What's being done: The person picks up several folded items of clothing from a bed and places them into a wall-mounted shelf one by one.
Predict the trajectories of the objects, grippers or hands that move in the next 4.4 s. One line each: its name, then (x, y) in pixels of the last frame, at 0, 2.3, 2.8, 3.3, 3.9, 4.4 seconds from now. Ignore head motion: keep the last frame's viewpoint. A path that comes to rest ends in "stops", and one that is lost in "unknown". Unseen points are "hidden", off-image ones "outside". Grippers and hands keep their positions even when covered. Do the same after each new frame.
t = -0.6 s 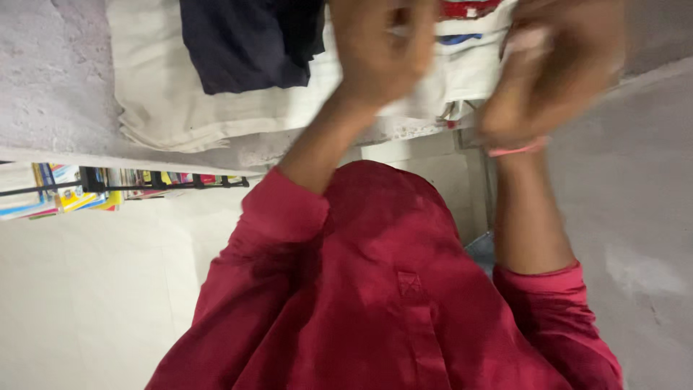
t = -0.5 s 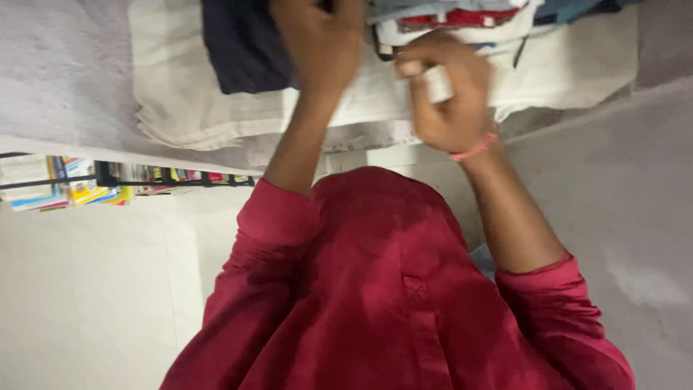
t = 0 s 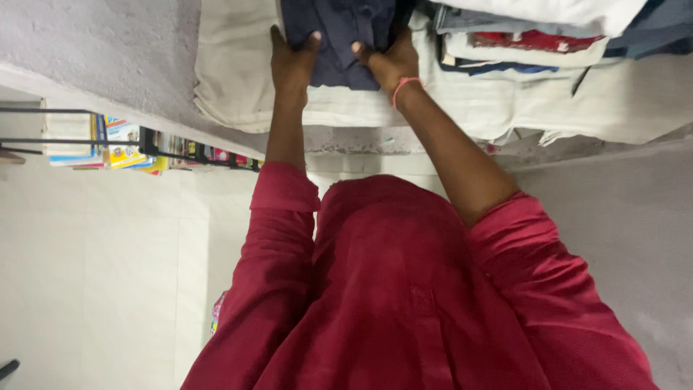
folded navy blue garment: (339, 41) hidden hidden (556, 14) stops
folded black garment: hidden (363, 45) (363, 45) (363, 45) (354, 38) (340, 56)

